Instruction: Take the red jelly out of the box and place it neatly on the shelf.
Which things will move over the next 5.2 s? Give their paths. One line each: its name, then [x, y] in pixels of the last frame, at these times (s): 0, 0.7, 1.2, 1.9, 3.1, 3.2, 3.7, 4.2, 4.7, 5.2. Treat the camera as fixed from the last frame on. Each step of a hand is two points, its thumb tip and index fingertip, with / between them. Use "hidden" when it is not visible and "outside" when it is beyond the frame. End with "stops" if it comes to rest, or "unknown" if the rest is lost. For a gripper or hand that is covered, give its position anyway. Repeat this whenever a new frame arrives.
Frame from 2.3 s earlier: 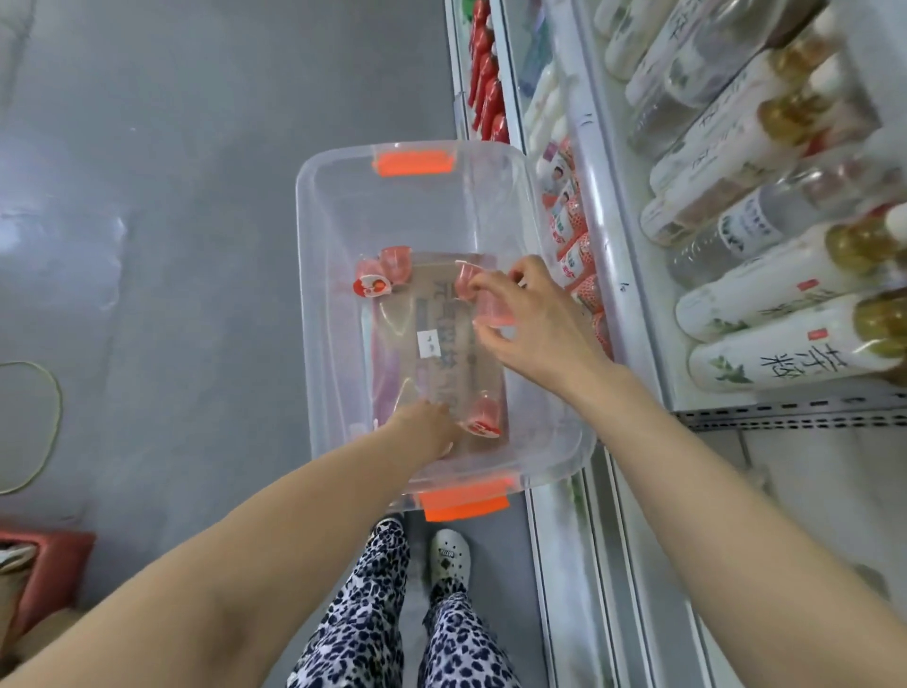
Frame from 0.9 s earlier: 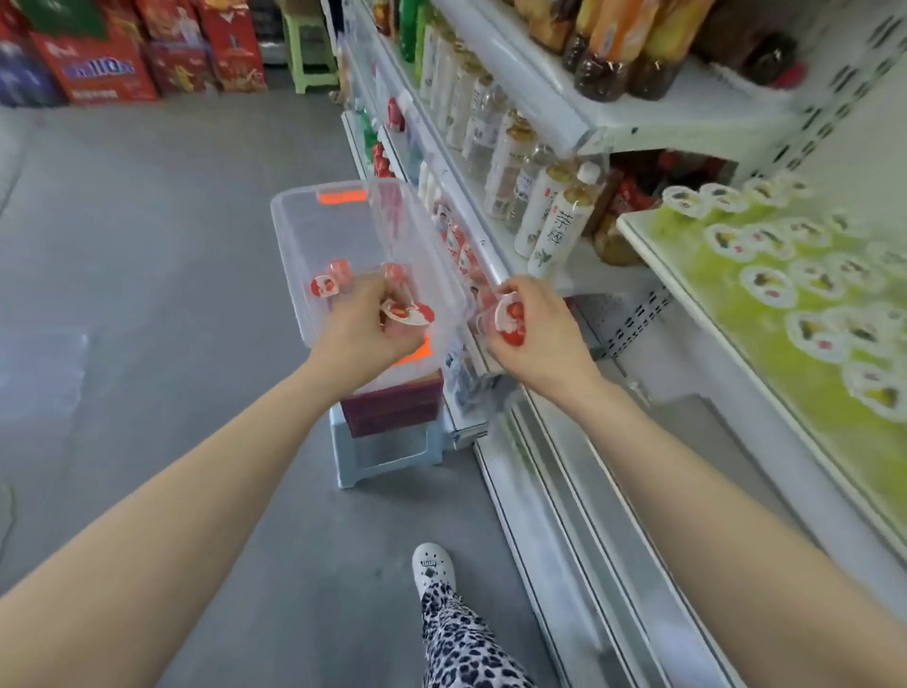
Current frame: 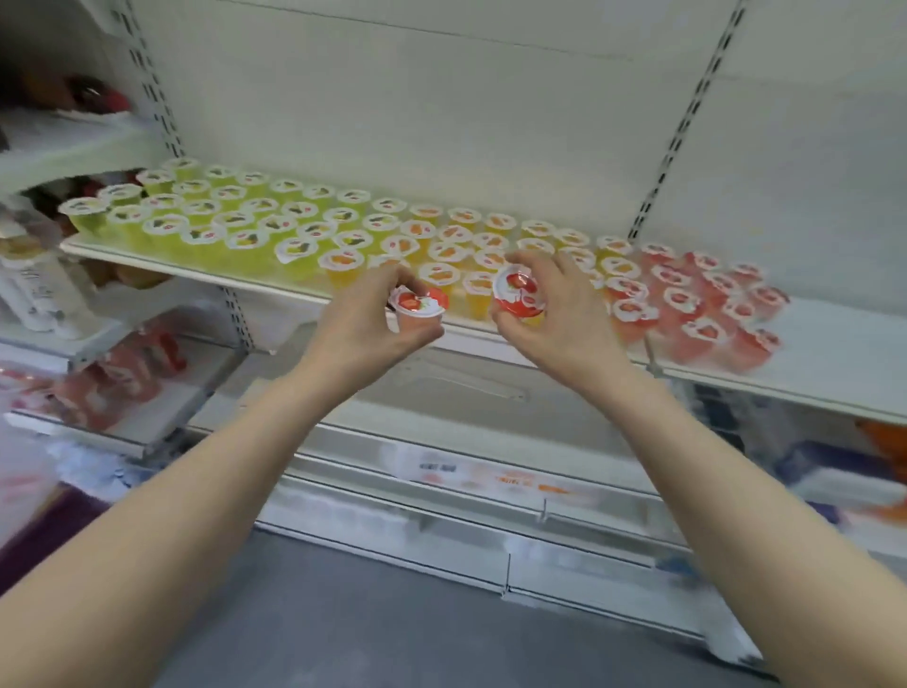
red jelly cup: [519, 292] [860, 314] [800, 326] hidden hidden hidden hidden hidden hidden hidden
red jelly cup: [417, 306] [719, 286] [733, 285] [835, 351] [805, 362] stops
left hand: [441, 329]/[424, 300] [760, 301]/[742, 274] [770, 300]/[756, 273] [863, 363]/[848, 334] [783, 292]/[742, 279] [736, 286]/[697, 273] [347, 323]/[327, 306] outside outside outside
right hand: [496, 310]/[508, 259] [835, 323]/[855, 304] [785, 336]/[795, 320] [854, 327]/[838, 304] [802, 282]/[779, 260] [762, 282]/[738, 259] [414, 315]/[400, 281] [40, 435]/[18, 401] outside outside

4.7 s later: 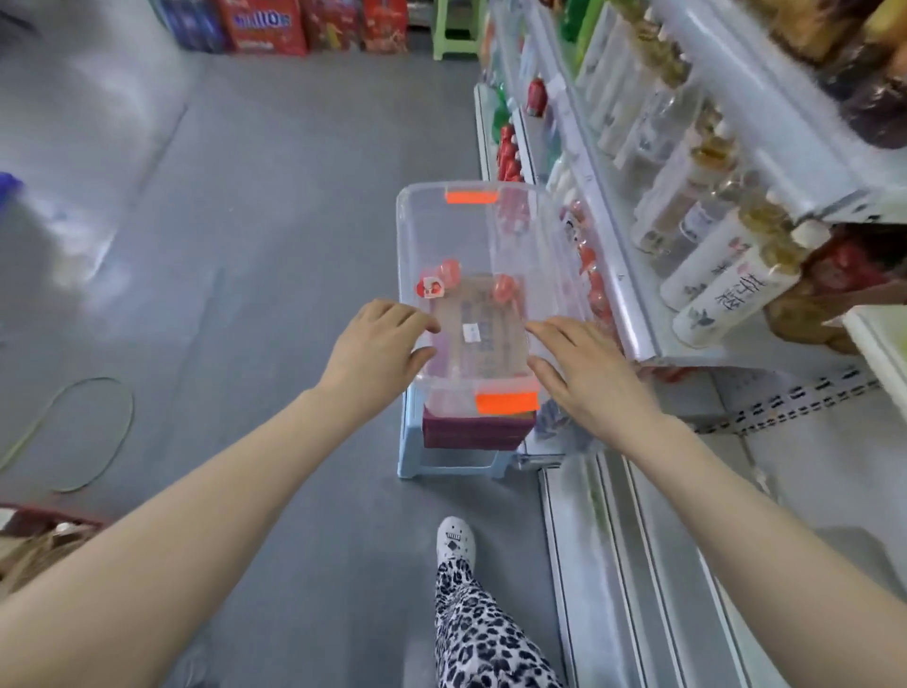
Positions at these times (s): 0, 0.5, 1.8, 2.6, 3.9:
red jelly cup: hidden [513, 364] [517, 245] [598, 302] hidden
red jelly cup: hidden [445, 367] hidden [493, 321] hidden
left hand: [427, 350]/[427, 333] [443, 324]/[446, 314] [453, 376]/[461, 353] [492, 343]/[490, 307] unknown
right hand: [534, 361]/[533, 333] [514, 382]/[494, 373] [505, 277]/[513, 249] [576, 316]/[607, 291] unknown

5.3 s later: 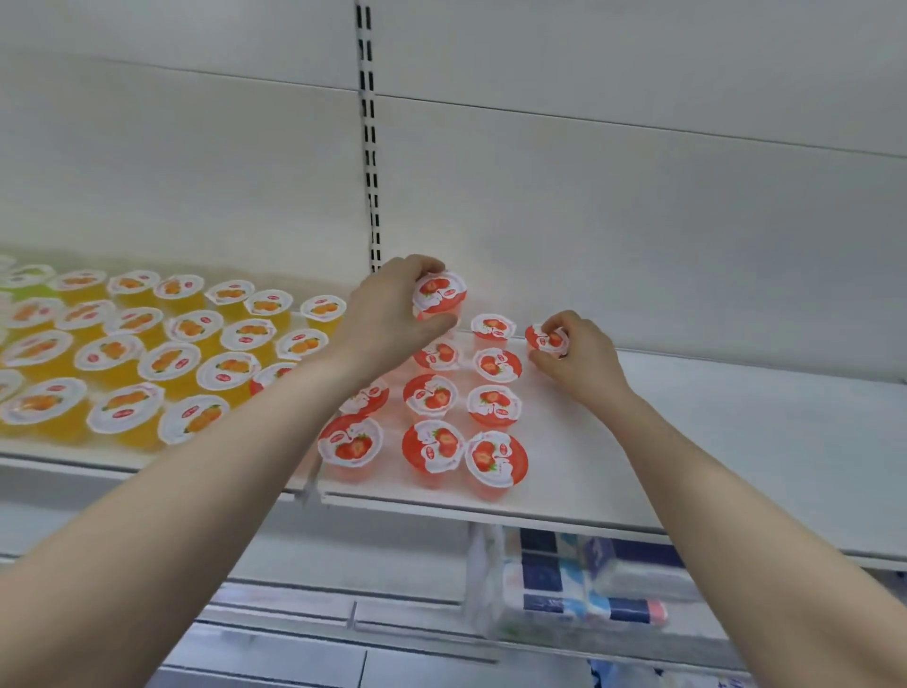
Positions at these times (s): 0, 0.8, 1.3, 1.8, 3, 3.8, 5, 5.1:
red jelly cup: [439, 298] [565, 357] [556, 373] [547, 380] stops
left hand: [453, 315]/[439, 267] [572, 374]/[556, 338] [562, 391]/[543, 348] [432, 323]/[417, 289] outside outside outside outside
right hand: [533, 353]/[545, 334] [610, 326]/[588, 291] [607, 325]/[586, 290] [495, 304]/[486, 263] outside outside outside outside

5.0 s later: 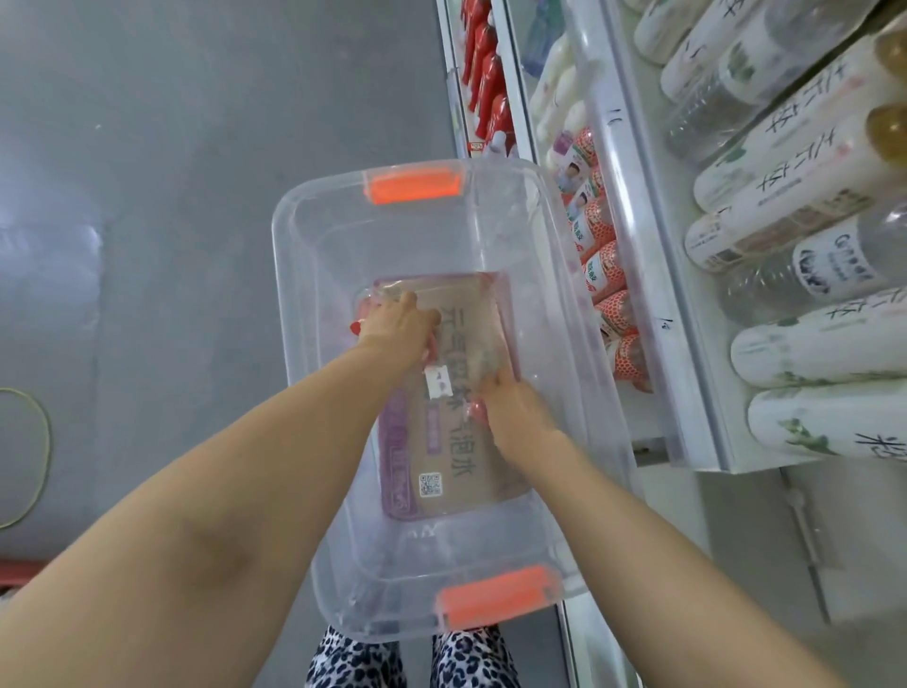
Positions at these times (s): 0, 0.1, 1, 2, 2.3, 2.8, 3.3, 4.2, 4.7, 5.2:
red jelly cup: [479, 411] [482, 412] [552, 465] hidden hidden hidden hidden hidden hidden hidden
red jelly cup: [425, 348] [426, 364] [418, 464] hidden hidden hidden hidden hidden hidden hidden
left hand: [417, 343]/[429, 327] [417, 360]/[426, 344] [430, 500]/[423, 428] unknown
right hand: [488, 402]/[490, 384] [499, 410]/[495, 388] [537, 483]/[547, 427] unknown

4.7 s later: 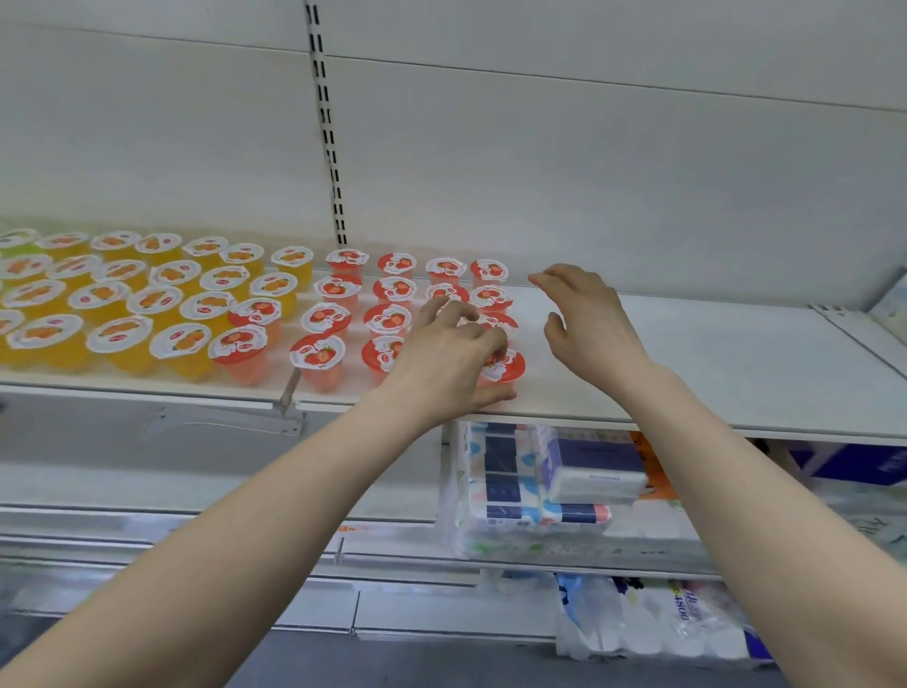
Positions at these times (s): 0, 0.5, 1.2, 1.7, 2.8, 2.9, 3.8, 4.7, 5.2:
red jelly cup: outside outside outside outside outside outside outside outside [348, 335]
left hand: [513, 389]/[490, 357] [345, 297]/[335, 281] outside outside outside outside outside outside [223, 357]/[243, 326]
right hand: [560, 313]/[538, 275] [416, 287]/[408, 250] outside outside outside outside outside outside [316, 362]/[340, 318]

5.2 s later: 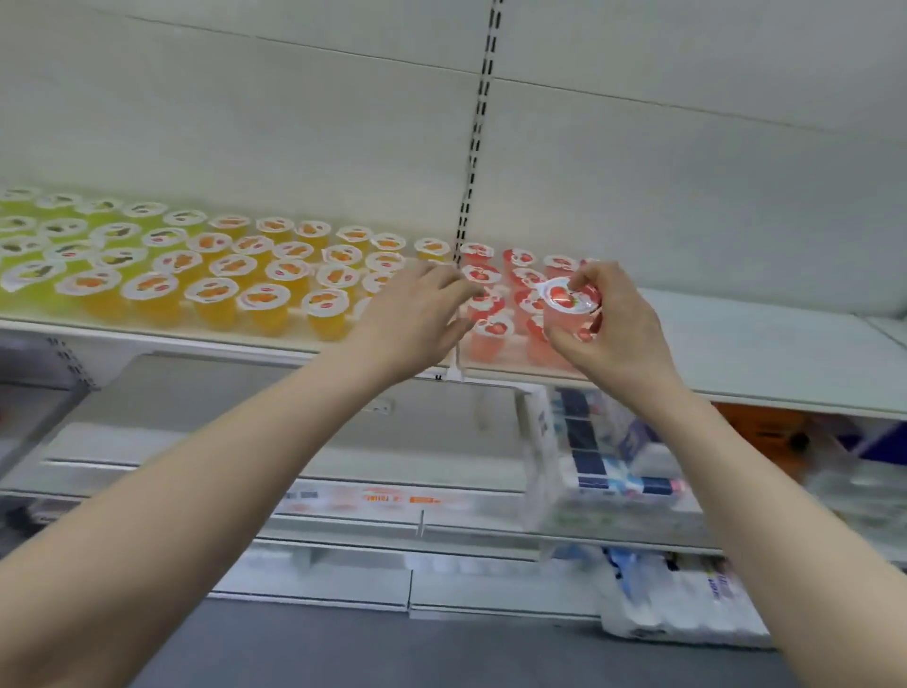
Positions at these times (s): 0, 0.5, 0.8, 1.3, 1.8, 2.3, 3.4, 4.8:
red jelly cup: hidden [611, 292] [611, 292] [611, 292] [611, 292] [611, 292] [613, 288] [628, 279]
red jelly cup: [568, 305] [705, 349] [684, 355] stops
red jelly cup: hidden [575, 288] [575, 288] [575, 288] [575, 288] [575, 288] [580, 286] [600, 273]
left hand: [469, 318]/[470, 296] [624, 354]/[632, 334] [624, 358]/[630, 341] [622, 312]/[619, 300] [575, 257]/[566, 240] [576, 268]/[570, 255] [594, 286]/[590, 272] [617, 308]/[604, 290]
right hand: [548, 324]/[573, 290] [691, 354]/[708, 333] [672, 362]/[687, 339] [702, 303]/[699, 301] [611, 259]/[610, 249] [590, 267]/[592, 260] [602, 288]/[602, 278] [630, 305]/[631, 295]

